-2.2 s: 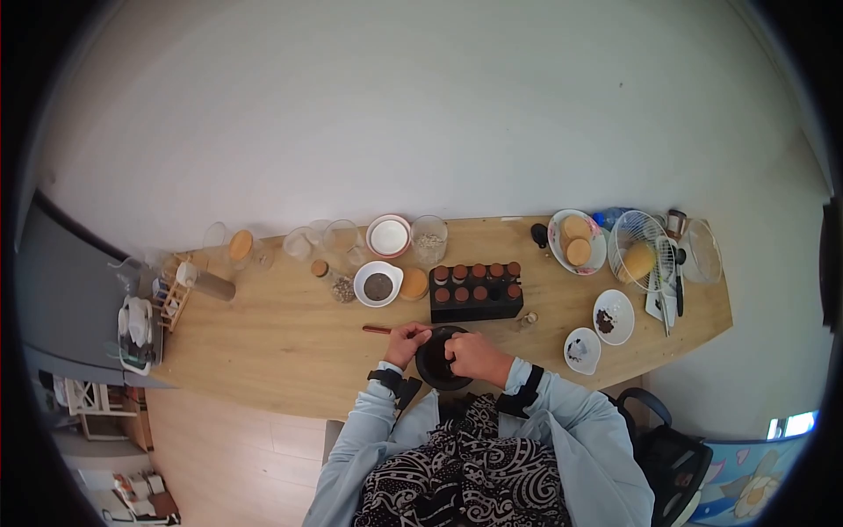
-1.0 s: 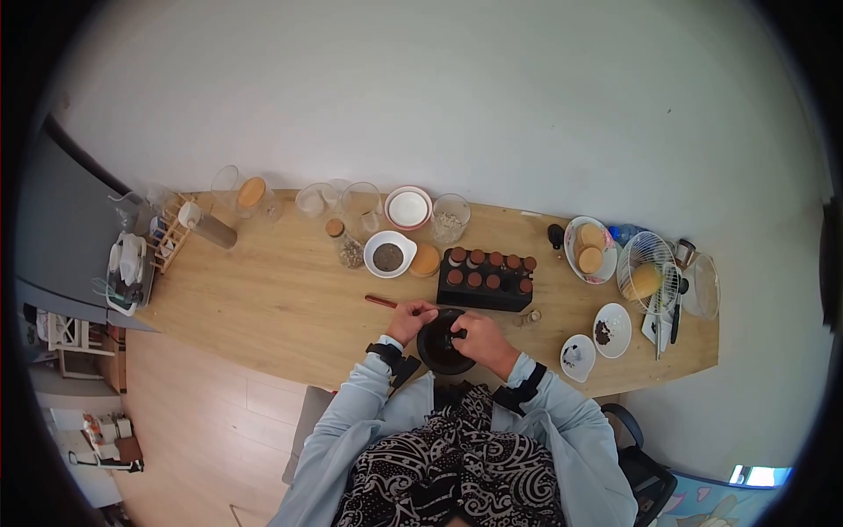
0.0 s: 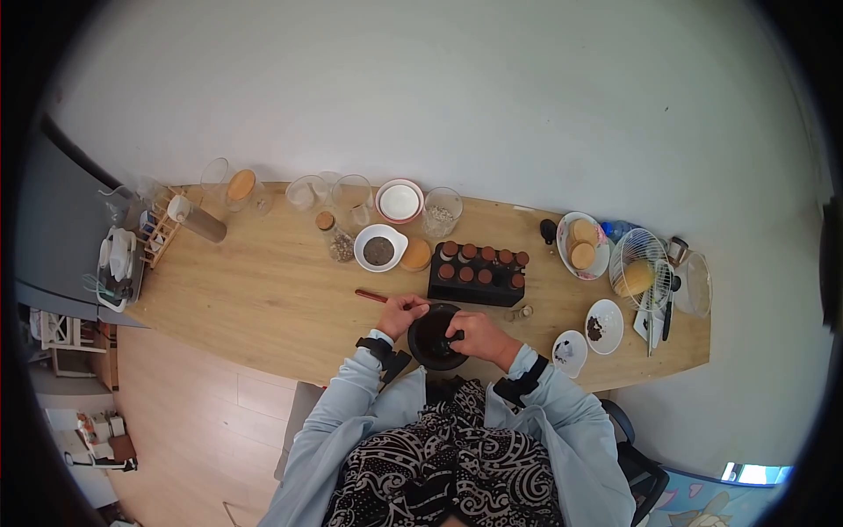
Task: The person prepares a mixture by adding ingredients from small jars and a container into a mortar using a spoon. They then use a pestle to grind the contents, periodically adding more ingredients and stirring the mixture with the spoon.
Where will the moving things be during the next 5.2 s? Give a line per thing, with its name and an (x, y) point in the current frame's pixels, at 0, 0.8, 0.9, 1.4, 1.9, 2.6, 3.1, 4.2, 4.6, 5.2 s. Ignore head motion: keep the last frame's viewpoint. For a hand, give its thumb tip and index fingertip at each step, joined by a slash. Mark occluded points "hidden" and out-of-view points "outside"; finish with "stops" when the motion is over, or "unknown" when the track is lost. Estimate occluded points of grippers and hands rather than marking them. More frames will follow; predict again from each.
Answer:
right hand: (455, 345)/(452, 334) (451, 345)/(453, 329) (453, 346)/(455, 330) (452, 337)/(461, 318) (505, 279)/(511, 264) (527, 263)/(531, 250) (518, 278)/(525, 266) (515, 287)/(518, 274) (512, 291)/(518, 278) (457, 348)/(459, 330)

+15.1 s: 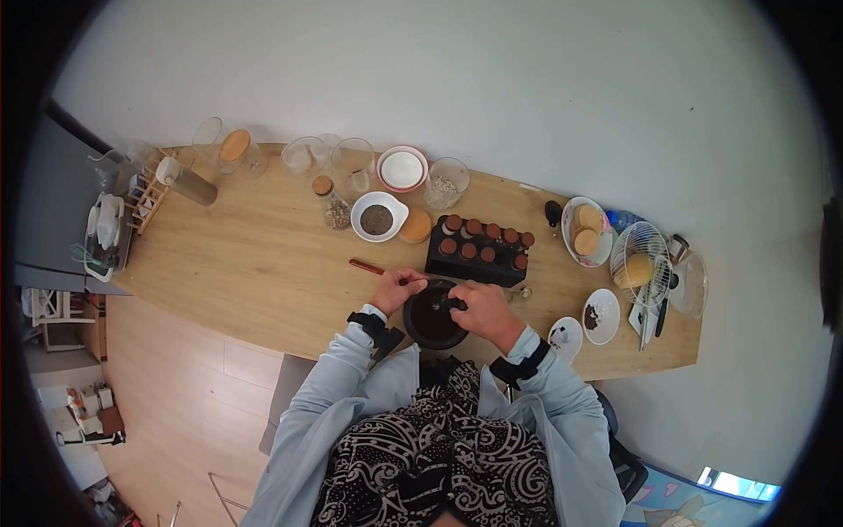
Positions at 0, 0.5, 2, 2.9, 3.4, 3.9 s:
black stone pestle: (450, 303) (441, 310) (461, 324) (481, 325) (496, 336) (511, 336)
right hand: (454, 316)/(453, 302) (446, 320)/(444, 306) (466, 333)/(464, 318) (487, 339)/(488, 319) (503, 352)/(502, 331) (517, 352)/(514, 339)

